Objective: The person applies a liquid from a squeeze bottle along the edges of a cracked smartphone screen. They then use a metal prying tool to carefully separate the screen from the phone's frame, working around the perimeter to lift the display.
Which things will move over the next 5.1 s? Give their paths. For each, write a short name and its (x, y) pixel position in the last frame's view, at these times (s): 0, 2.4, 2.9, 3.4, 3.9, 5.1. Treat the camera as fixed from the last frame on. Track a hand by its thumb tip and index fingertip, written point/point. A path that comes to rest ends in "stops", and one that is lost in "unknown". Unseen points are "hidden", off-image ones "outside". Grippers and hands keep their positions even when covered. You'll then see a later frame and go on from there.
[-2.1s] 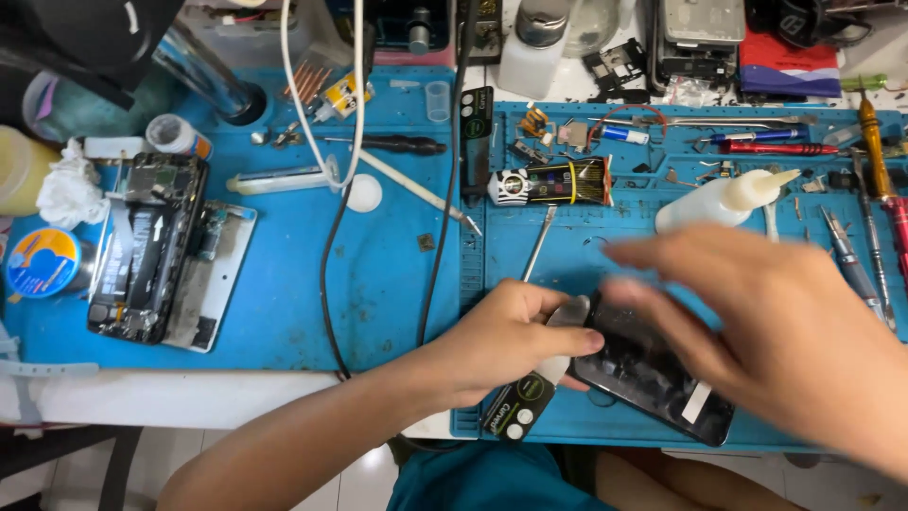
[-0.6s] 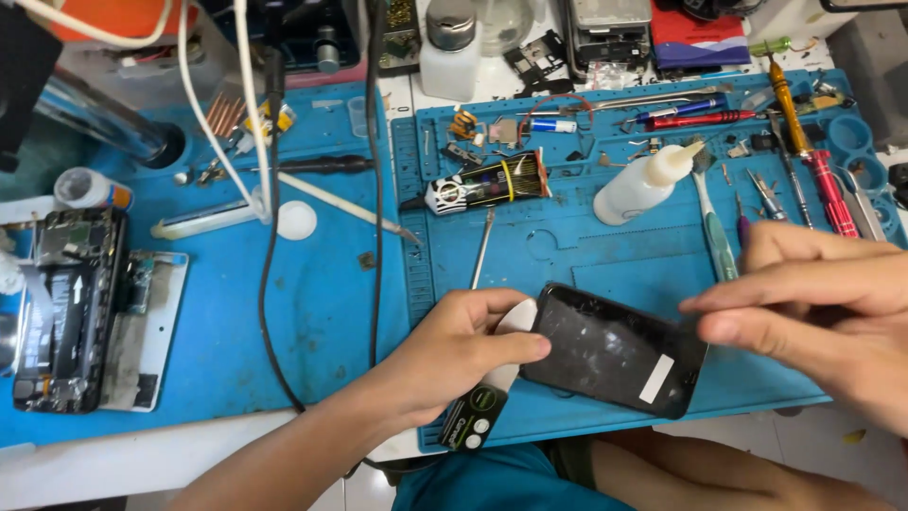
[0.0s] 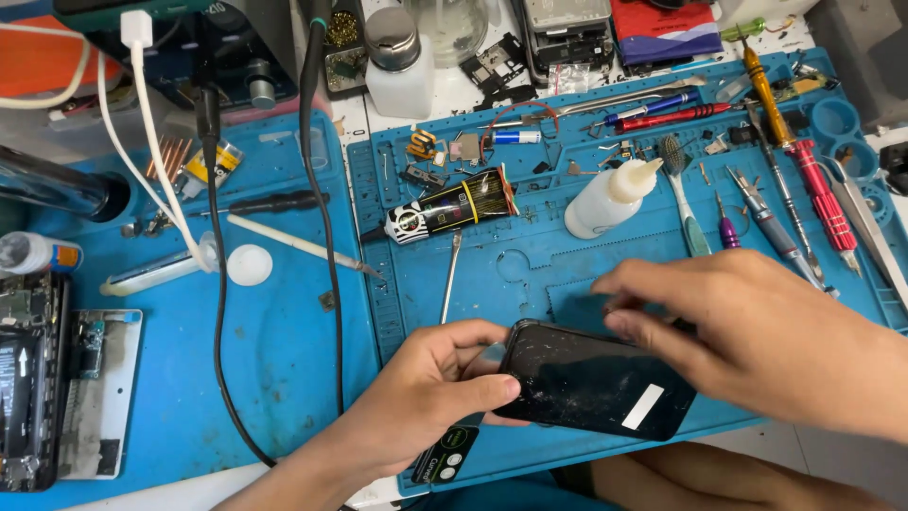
black smartphone with cracked screen: (596, 380) hidden (517, 377) (570, 379) (590, 384) (584, 384)
metal prying tool with black labeled handle: (460, 431) hidden (411, 357) (445, 423) stops
metal prying tool with black labeled handle: hidden outside outside (852, 431) (688, 338) hidden
right hand: (615, 328)/(589, 300) outside outside (819, 405)/(778, 393) (614, 348)/(626, 364) (680, 302)/(669, 327)

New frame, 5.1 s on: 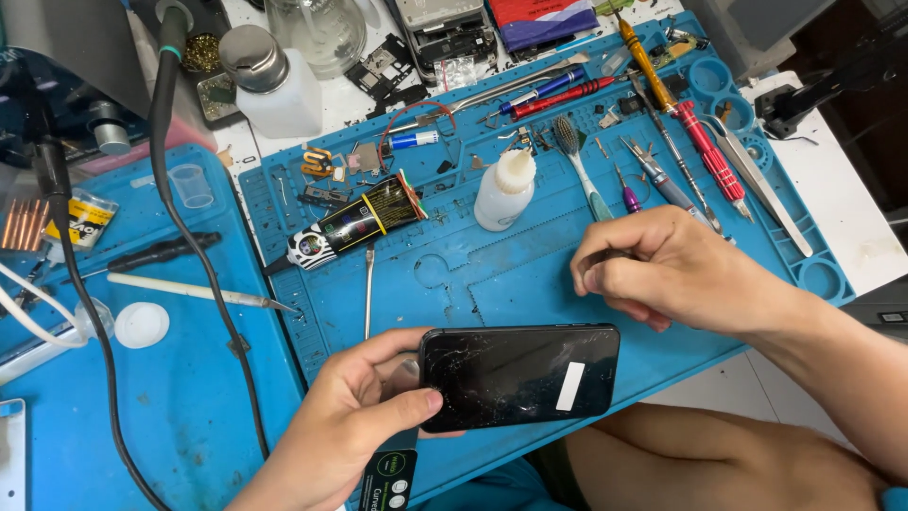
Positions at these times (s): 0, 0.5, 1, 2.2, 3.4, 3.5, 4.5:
metal prying tool with black labeled handle: hidden (610, 267) (634, 314) (648, 327) (578, 395) (578, 395) (565, 405)
left hand: (439, 392)/(447, 330) (438, 391)/(438, 330) (439, 394)/(441, 329) (429, 380)/(464, 333) (435, 383)/(471, 338) stops
right hand: (593, 279)/(587, 305) (590, 289)/(598, 314) (581, 274)/(564, 307) (539, 339)/(533, 326) (496, 357)/(484, 344) (496, 357)/(485, 346) (556, 436)/(524, 372)

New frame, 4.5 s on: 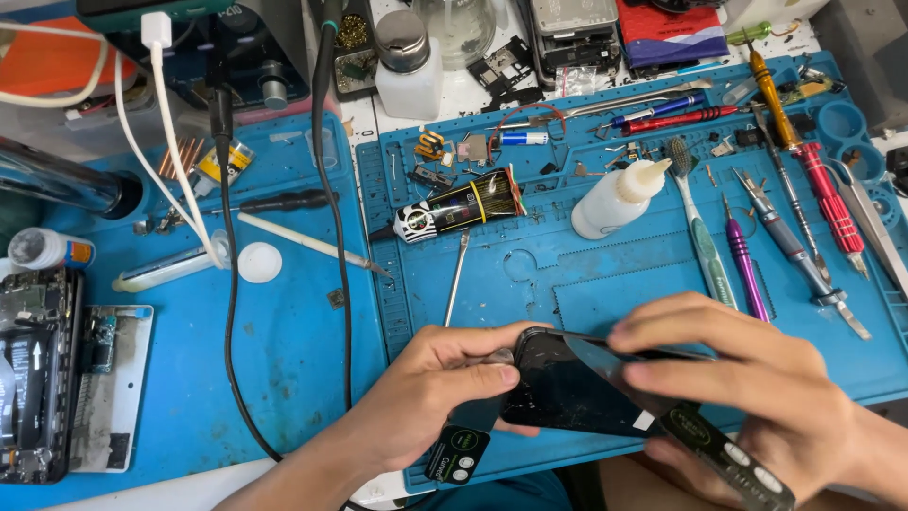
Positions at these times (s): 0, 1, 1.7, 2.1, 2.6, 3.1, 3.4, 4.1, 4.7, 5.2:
black smartphone with cracked screen: (589, 386) (581, 383) (588, 381) (599, 381) (600, 389) (600, 390) (601, 391) (604, 391) stops
metal prying tool with black labeled handle: (667, 414) (716, 455) (671, 413) (696, 394) (697, 321) (699, 253) stops
left hand: (521, 370)/(558, 334) (517, 367)/(548, 332) (517, 363)/(546, 354) (522, 372)/(552, 333) (528, 374)/(565, 346) (523, 380)/(559, 347) (523, 380)/(556, 339) (525, 382)/(550, 339) (523, 384)/(542, 330) (522, 383)/(535, 325)
right hand: (651, 444)/(628, 374) (601, 348)/(622, 356) (568, 341)/(561, 332) (571, 335)/(569, 340) (627, 332)/(623, 351) (586, 322)/(603, 352) (583, 321)/(585, 349) (581, 327)/(567, 356) (584, 317)/(587, 360) (577, 320)/(567, 350)

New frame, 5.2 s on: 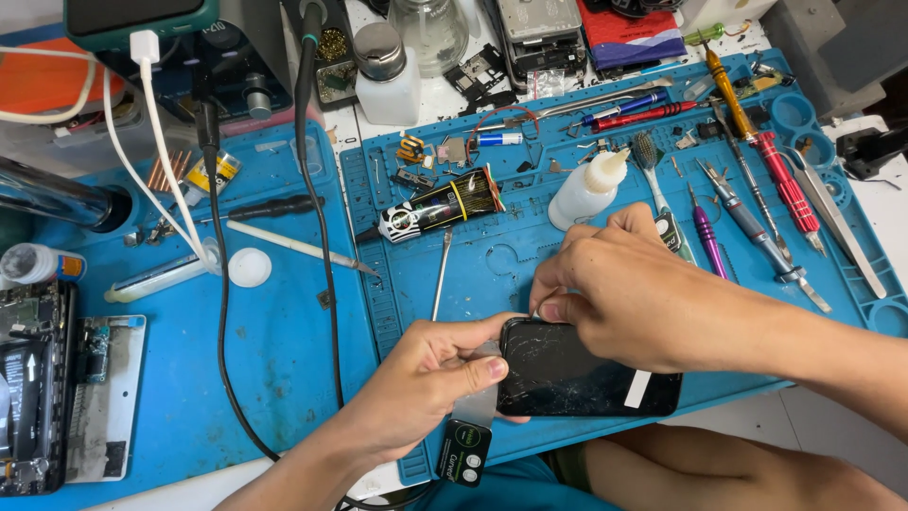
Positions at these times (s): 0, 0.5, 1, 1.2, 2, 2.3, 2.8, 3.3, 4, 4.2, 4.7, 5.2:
metal prying tool with black labeled handle: (665, 233) (659, 233) (656, 235) (649, 259) (746, 264) (733, 262) (725, 255) (725, 285) (675, 255) (667, 252) (645, 243) hidden
left hand: (507, 366)/(518, 313) (506, 366)/(515, 311) (507, 368)/(513, 310) (512, 371)/(540, 325) (514, 364)/(544, 324) (516, 367)/(544, 327) (514, 361)/(543, 323) (510, 361)/(537, 320) (506, 362)/(535, 322) (508, 364)/(540, 323) (508, 368)/(525, 317) (513, 371)/(526, 319)
right hand: (556, 304)/(549, 333) (562, 296)/(561, 340) (561, 296)/(558, 337) (561, 311)/(556, 349) (590, 342)/(583, 340) (582, 337)/(575, 342) (575, 328)/(575, 335) (592, 430)/(571, 333) (565, 319)/(559, 333) (557, 320)/(577, 347) (528, 322)/(534, 336) (526, 319)/(555, 339)

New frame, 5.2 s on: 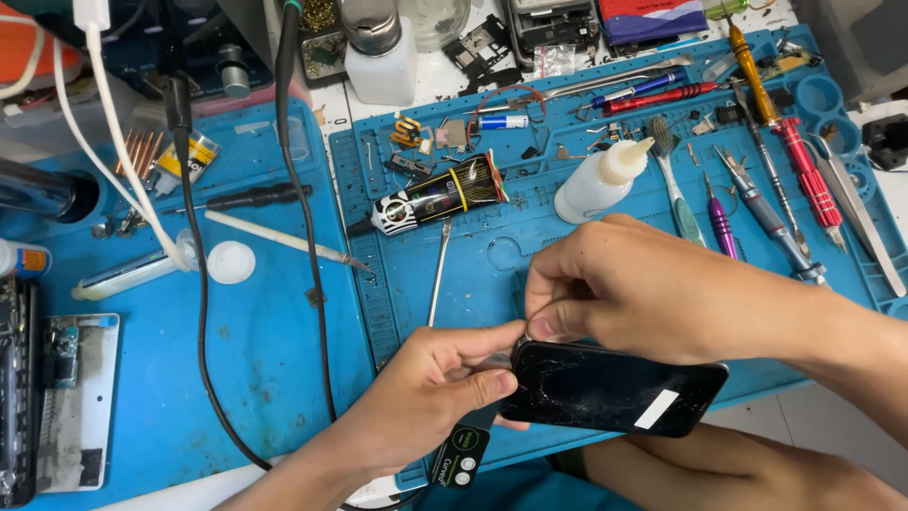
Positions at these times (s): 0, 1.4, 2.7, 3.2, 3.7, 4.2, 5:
black smartphone with cracked screen: (611, 389) (593, 377) (596, 377) (584, 351) (540, 302) stops
metal prying tool with black labeled handle: (472, 423) (473, 425) (473, 424) (467, 411) (456, 388) stops
metal prying tool with black labeled handle: hidden (751, 320) (645, 288) (643, 308) (641, 334) (591, 350) (514, 373)
left hand: (518, 379)/(532, 321) (514, 361)/(524, 316) (510, 361)/(514, 314) (496, 341)/(504, 297) (463, 318)/(464, 255) (464, 314)/(468, 256) (460, 310)/(465, 253)
right hand: (534, 324)/(565, 347) (637, 352)/(612, 347) (596, 308)/(588, 319) (653, 282)/(637, 275) (608, 373)/(590, 332) (565, 371)/(533, 357) (538, 390)/(526, 368)

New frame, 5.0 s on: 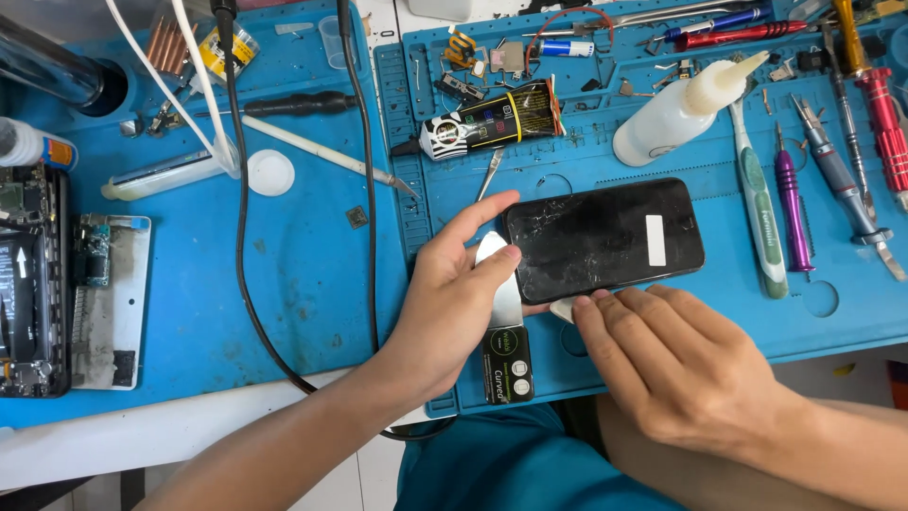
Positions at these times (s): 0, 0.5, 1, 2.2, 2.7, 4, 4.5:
metal prying tool with black labeled handle: (570, 311) (563, 309) hidden hidden (606, 313) hidden hidden
left hand: (516, 244)/(520, 187) (517, 242)/(523, 187) (516, 243)/(526, 185) (502, 245)/(528, 188) (501, 245)/(519, 188) (512, 266)/(525, 190) (515, 266)/(526, 189)
right hand: (596, 329)/(584, 306) (577, 322)/(575, 302) (572, 314)/(566, 295) (575, 316)/(563, 297) (566, 328)/(560, 310) (623, 299)/(603, 284) (629, 298)/(628, 284)

